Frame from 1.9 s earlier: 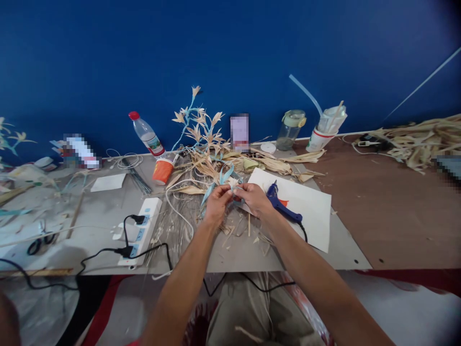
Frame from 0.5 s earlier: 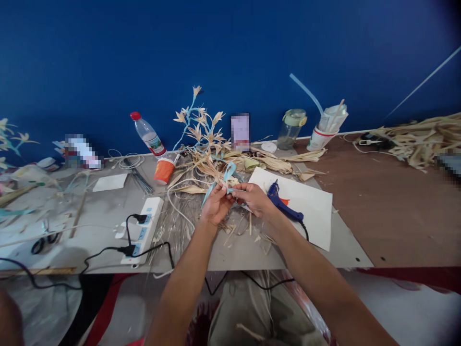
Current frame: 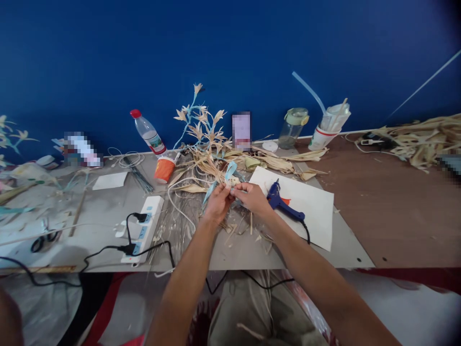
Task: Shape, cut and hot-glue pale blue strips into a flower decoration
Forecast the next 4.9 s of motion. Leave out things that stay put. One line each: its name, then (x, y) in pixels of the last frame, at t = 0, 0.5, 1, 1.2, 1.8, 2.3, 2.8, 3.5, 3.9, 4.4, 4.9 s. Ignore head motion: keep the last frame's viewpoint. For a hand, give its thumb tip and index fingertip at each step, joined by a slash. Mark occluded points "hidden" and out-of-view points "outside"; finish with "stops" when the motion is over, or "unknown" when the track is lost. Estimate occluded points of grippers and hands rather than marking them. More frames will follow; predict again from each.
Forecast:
right hand: (233, 191)/(233, 194) (236, 192)/(235, 192) (235, 191)/(235, 194) (236, 190)/(236, 192) (234, 193)/(232, 194) (234, 193)/(232, 194) (247, 143)/(254, 136) (232, 131)/(252, 120) (233, 132)/(247, 120) (242, 136)/(238, 127) (246, 143)/(239, 136)

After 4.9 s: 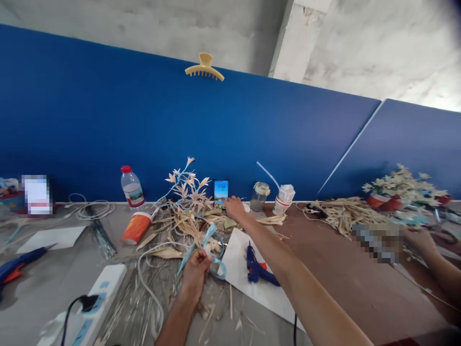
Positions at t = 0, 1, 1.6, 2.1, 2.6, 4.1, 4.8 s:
dark blue hot glue gun: (255, 268) (257, 269) (257, 267) (268, 260) (242, 274) (237, 279) (241, 281)
right hand: (227, 205)/(221, 199) (264, 266)/(261, 258) (263, 276)/(259, 268) (269, 269)/(267, 258) (233, 287)/(231, 284) (229, 289)/(233, 290) (230, 287)/(234, 289)

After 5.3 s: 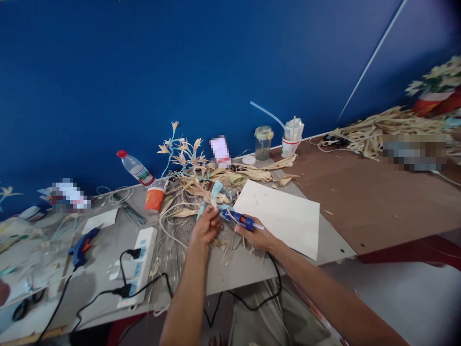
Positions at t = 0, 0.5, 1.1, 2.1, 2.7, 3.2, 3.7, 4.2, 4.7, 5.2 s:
dark blue hot glue gun: (241, 220) (241, 220) (243, 221) (260, 219) (276, 192) (267, 204) stops
right hand: (236, 227)/(240, 229) (236, 227)/(241, 229) (236, 227)/(241, 229) (256, 224)/(259, 218) (274, 201)/(281, 196) (250, 194)/(246, 192) (223, 209)/(228, 214) (226, 212)/(227, 213) (228, 214)/(226, 216) (221, 219)/(219, 215)

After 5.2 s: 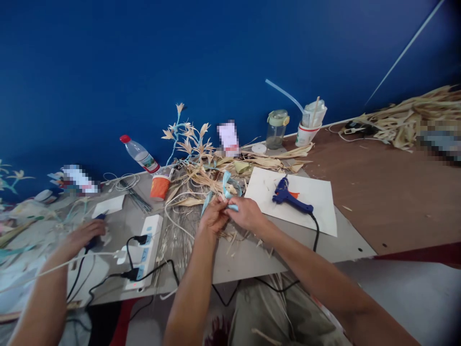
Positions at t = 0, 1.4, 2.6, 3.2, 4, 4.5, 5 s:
right hand: (227, 210)/(226, 206) (227, 207)/(232, 212) (231, 206)/(235, 207) (233, 205)/(233, 208) (242, 189)/(241, 193) (235, 198)/(238, 202) (235, 201)/(238, 204)

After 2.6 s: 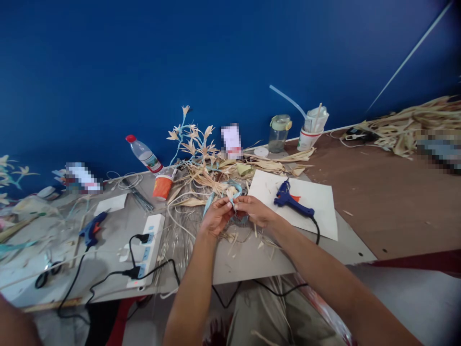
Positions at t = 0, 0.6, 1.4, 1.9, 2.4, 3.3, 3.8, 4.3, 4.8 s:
right hand: (233, 207)/(238, 208) (236, 206)/(235, 209) (244, 191)/(244, 195) (238, 199)/(240, 203) (238, 202)/(240, 206) (237, 202)/(235, 200) (232, 207)/(229, 209) (239, 200)/(235, 194) (238, 202)/(234, 201)

